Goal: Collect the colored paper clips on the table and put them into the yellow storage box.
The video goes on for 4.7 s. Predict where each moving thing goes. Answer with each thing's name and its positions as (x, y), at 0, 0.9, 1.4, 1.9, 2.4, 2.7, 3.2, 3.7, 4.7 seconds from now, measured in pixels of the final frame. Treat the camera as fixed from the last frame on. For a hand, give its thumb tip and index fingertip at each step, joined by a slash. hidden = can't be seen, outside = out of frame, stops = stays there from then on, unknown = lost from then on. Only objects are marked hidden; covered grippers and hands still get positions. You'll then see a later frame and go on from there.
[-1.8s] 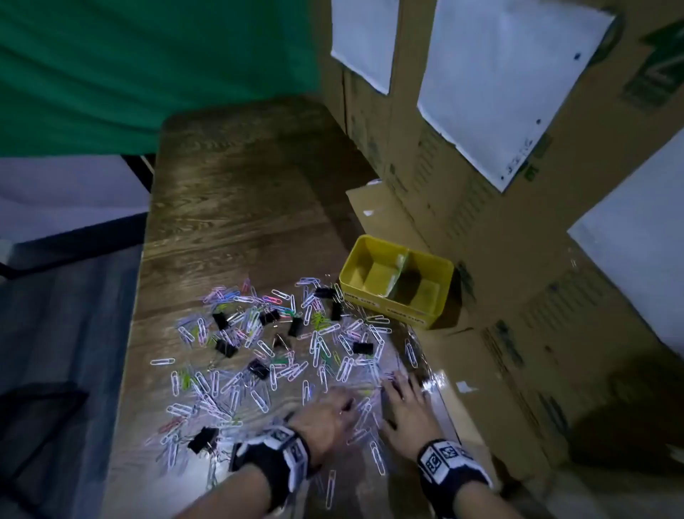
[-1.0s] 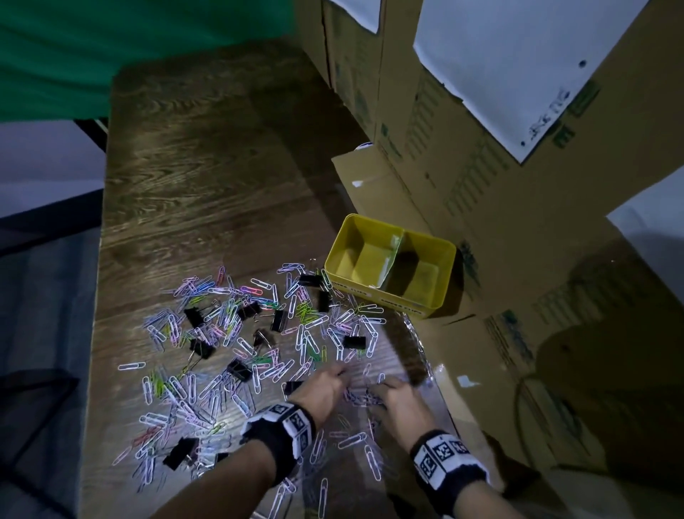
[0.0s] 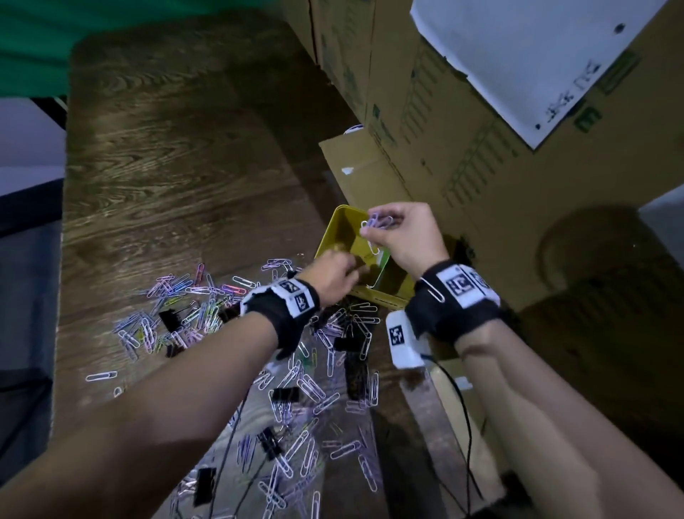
black binder clip: (347, 344) (340, 339) (289, 346) stops
bunch of paper clips: (378, 223) (350, 272) (350, 272) (350, 272) (350, 272) (350, 272) (350, 272) hidden hidden
bunch of paper clips: hidden hidden (366, 396) (361, 393) (355, 394) (364, 391) (383, 376) (385, 255) hidden
left hand: (365, 269)/(356, 279) (329, 351)/(342, 329) (353, 464)/(348, 444) (353, 415)/(359, 357) (339, 382)/(340, 370) (329, 393)/(341, 377) (323, 376)/(322, 374) (354, 258)/(353, 254) (313, 319)/(328, 291)
right hand: (360, 231)/(365, 213) (367, 494)/(373, 489) (366, 424)/(372, 384) (358, 418)/(377, 348) (369, 395)/(360, 381) (366, 396)/(367, 371) (371, 387)/(374, 362) (379, 272)/(388, 244) (363, 339)/(356, 308)

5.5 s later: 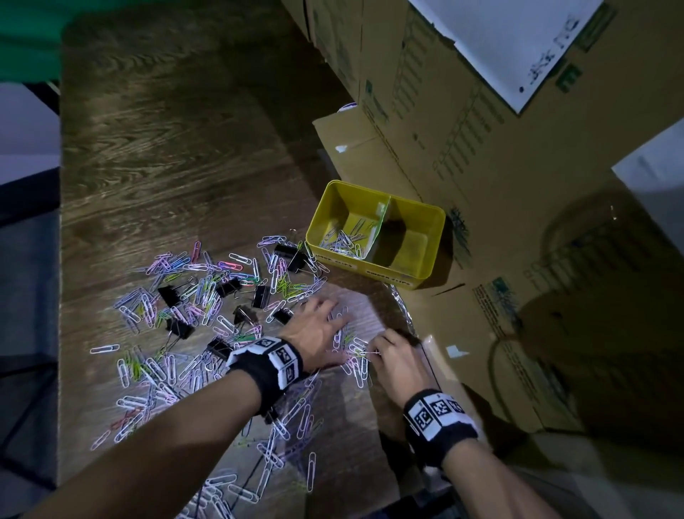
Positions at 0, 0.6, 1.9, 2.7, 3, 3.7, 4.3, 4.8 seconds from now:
bunch of paper clips: (356, 353) (341, 351) (343, 239) hidden hidden hidden hidden hidden
bunch of paper clips: hidden hidden hidden hidden hidden (322, 345) (319, 270) hidden
bunch of paper clips: hidden hidden hidden (335, 341) (339, 340) (337, 349) (357, 297) (366, 201)
left hand: (347, 355)/(352, 310) (324, 349)/(334, 347) (322, 311)/(334, 306) (300, 371)/(307, 348) (338, 367)/(344, 307) (314, 349)/(319, 336) (310, 278)/(314, 272) (348, 227)/(352, 214)
right hand: (371, 350)/(368, 350) (356, 362)/(350, 363) (333, 219)/(339, 214) (333, 370)/(351, 318) (331, 369)/(350, 311) (341, 353)/(345, 352) (351, 312)/(356, 303) (361, 208)/(364, 201)

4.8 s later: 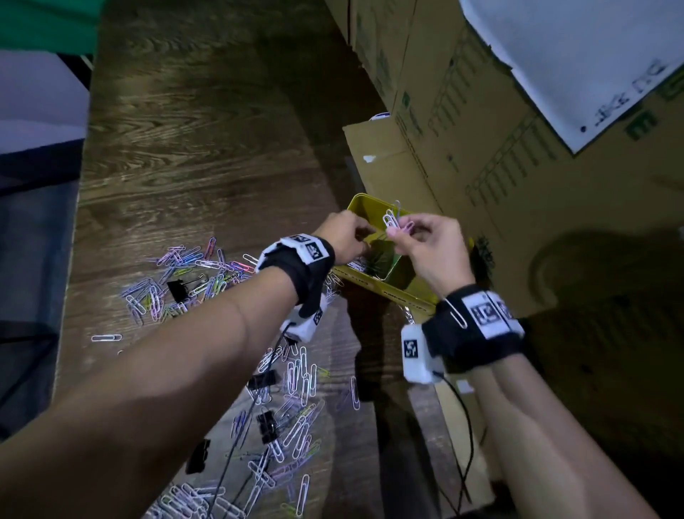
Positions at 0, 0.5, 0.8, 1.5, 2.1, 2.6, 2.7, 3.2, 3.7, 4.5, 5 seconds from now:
black binder clip: (263, 379) (257, 382) (254, 384) (244, 368) stops
bunch of paper clips: hidden hidden hidden hidden (309, 416) (307, 407) (303, 403) (283, 348) hidden hidden hidden
bunch of paper clips: hidden hidden hidden hidden (324, 411) (324, 403) (325, 398) (347, 370) (386, 252) hidden hidden
left hand: (371, 245)/(376, 231) (290, 399)/(287, 387) (272, 424)/(282, 403) (288, 502)/(279, 496) (297, 424)/(315, 387) (287, 407)/(296, 409) (292, 405)/(302, 399) (281, 353)/(283, 340) (367, 241)/(369, 238) (285, 381)/(308, 357) (269, 376)/(292, 345)
right hand: (390, 229)/(393, 223) (343, 259)/(340, 245) (276, 483)/(277, 474) (335, 404)/(352, 354) (319, 426)/(321, 381) (327, 402)/(323, 387) (327, 403)/(328, 391) (340, 372)/(347, 363) (379, 255)/(390, 241) (335, 281)/(328, 273) (320, 429)/(307, 395)

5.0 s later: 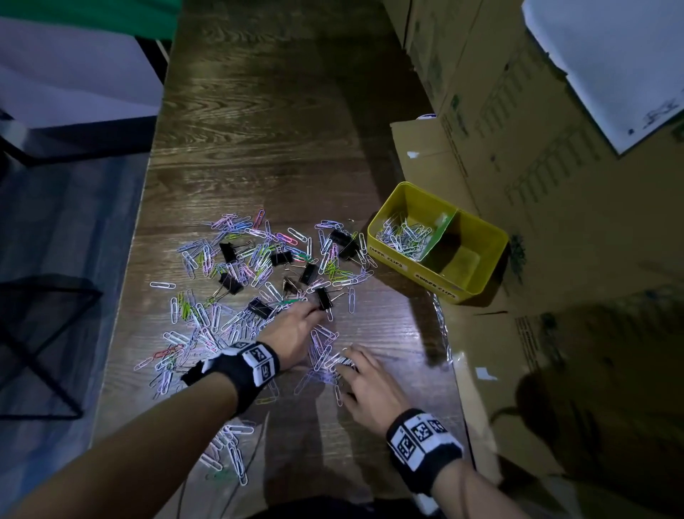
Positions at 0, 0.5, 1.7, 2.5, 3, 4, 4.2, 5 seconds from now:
bunch of paper clips: hidden hidden (328, 371) (381, 212) hidden hidden hidden hidden
bunch of paper clips: hidden hidden (338, 369) (406, 256) (415, 193) hidden hidden hidden
bunch of paper clips: hidden hidden hidden (339, 362) (339, 362) (343, 376) stops
left hand: (303, 337)/(326, 313) (317, 338)/(339, 317) (324, 384)/(320, 385) (387, 217)/(385, 215) (382, 232)/(385, 235) (334, 387)/(341, 352) (339, 396)/(331, 351) (338, 390)/(343, 381)
right hand: (344, 390)/(335, 359) (363, 352)/(336, 312) (348, 379)/(336, 363) (409, 266)/(412, 259) (416, 196)/(417, 194) (350, 394)/(351, 333) (344, 406)/(353, 332) (352, 396)/(342, 395)

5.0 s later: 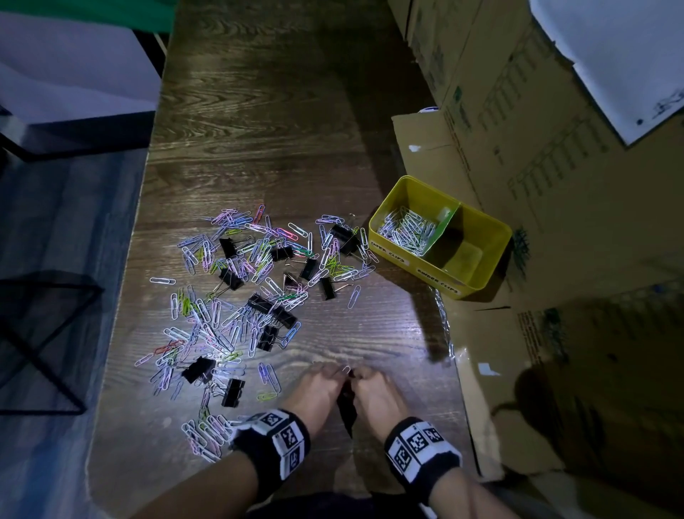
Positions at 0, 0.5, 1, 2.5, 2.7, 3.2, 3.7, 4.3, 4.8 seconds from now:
black binder clip: (198, 370) (198, 370) (198, 370) (193, 372) (198, 374) (156, 311) (167, 301) stops
black binder clip: (233, 393) (233, 393) (233, 393) (233, 393) (230, 400) (320, 332) (345, 319) stops
bunch of paper clips: hidden hidden hidden hidden hidden hidden hidden (202, 404) (215, 394)
bunch of paper clips: hidden hidden hidden (216, 438) (216, 438) (216, 438) (216, 438) (216, 438) (234, 390)
left hand: (339, 386)/(345, 376) (330, 378)/(339, 358) (325, 356)/(328, 345) (195, 388)/(204, 358) (204, 387)/(207, 360) (156, 318)/(159, 303) (181, 381)/(181, 363) (203, 468)/(206, 465) (210, 408)/(219, 371)
right hand: (354, 392)/(344, 391) (353, 395)/(354, 390) (350, 386)/(350, 387) (252, 379)/(240, 362) (221, 413)/(228, 384) (309, 341)/(320, 329) (225, 429)/(246, 426) (246, 402)/(258, 378) (225, 407)/(239, 366)

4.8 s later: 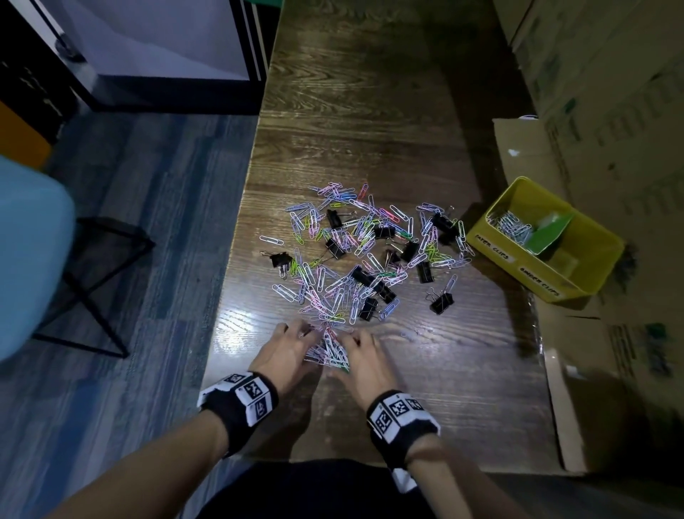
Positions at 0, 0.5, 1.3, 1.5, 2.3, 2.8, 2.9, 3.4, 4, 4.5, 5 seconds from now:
yellow storage box: (545, 241) (545, 241) (545, 241) (545, 241) (551, 304) (522, 361) (524, 365) stops
bunch of paper clips: (320, 352) (323, 344) (498, 211) (541, 201) hidden hidden hidden hidden hidden hidden hidden
bunch of paper clips: (336, 351) (343, 352) (552, 246) (626, 195) hidden hidden hidden hidden hidden hidden hidden
bunch of paper clips: hidden hidden hidden hidden hidden hidden hidden (330, 347) (325, 351) (323, 325) (449, 294)
bunch of paper clips: hidden hidden hidden hidden hidden hidden hidden (344, 349) (338, 350) (347, 339) (508, 308)
left hand: (314, 364)/(323, 332) (313, 344)/(312, 337) (497, 227)/(485, 234) (541, 210)/(536, 208) (490, 318)/(500, 321) (449, 375)/(468, 376) (385, 344)/(406, 339) (329, 375)/(334, 322) (319, 355)/(327, 342) (317, 331)/(318, 322) (443, 307)/(447, 299)
right hand: (330, 365)/(342, 330) (351, 354)/(350, 338) (547, 269)/(565, 243) (605, 218)/(628, 196) (541, 286)/(529, 278) (473, 334)/(474, 323) (456, 332)/(456, 319) (332, 374)/(360, 323) (344, 355)/(344, 340) (345, 349)/(350, 335) (499, 317)/(509, 308)

